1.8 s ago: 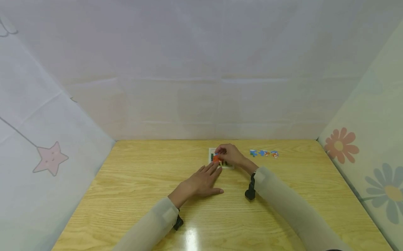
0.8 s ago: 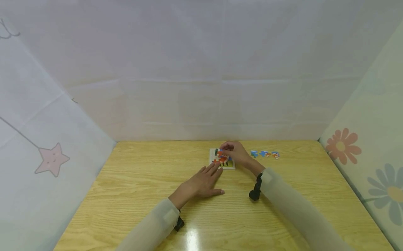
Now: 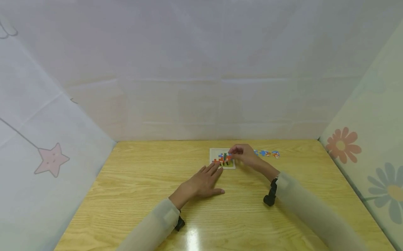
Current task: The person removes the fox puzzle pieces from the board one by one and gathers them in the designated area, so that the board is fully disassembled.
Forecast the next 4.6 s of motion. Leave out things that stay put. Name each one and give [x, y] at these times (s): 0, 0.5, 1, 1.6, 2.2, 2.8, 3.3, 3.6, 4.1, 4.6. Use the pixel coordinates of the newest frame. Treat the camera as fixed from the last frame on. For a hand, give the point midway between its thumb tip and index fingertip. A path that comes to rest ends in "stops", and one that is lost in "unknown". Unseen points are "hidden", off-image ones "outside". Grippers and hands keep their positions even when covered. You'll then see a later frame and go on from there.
orange and dark green puzzle piece: [228, 157] [237, 160] [248, 163] [255, 163] [257, 161] [257, 162] [257, 162] [256, 163] hidden hidden
right hand: [224, 155] [233, 158] [243, 161] [252, 161] [254, 160] [253, 160] [252, 159] [245, 157] [227, 155] [219, 155]

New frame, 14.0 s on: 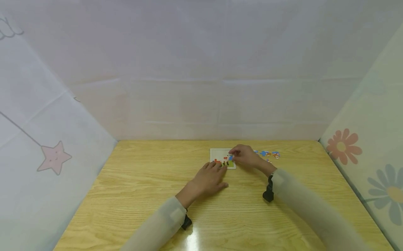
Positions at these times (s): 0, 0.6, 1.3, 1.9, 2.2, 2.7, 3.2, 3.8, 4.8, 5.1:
white and blue fox face puzzle piece: [229, 158] [230, 158] [230, 158] [230, 157] [229, 157] [230, 157] [230, 157] [230, 155] [241, 157] hidden
right hand: [226, 157] [224, 158] [224, 158] [224, 157] [224, 156] [224, 155] [225, 156] [225, 154] [236, 155] unknown

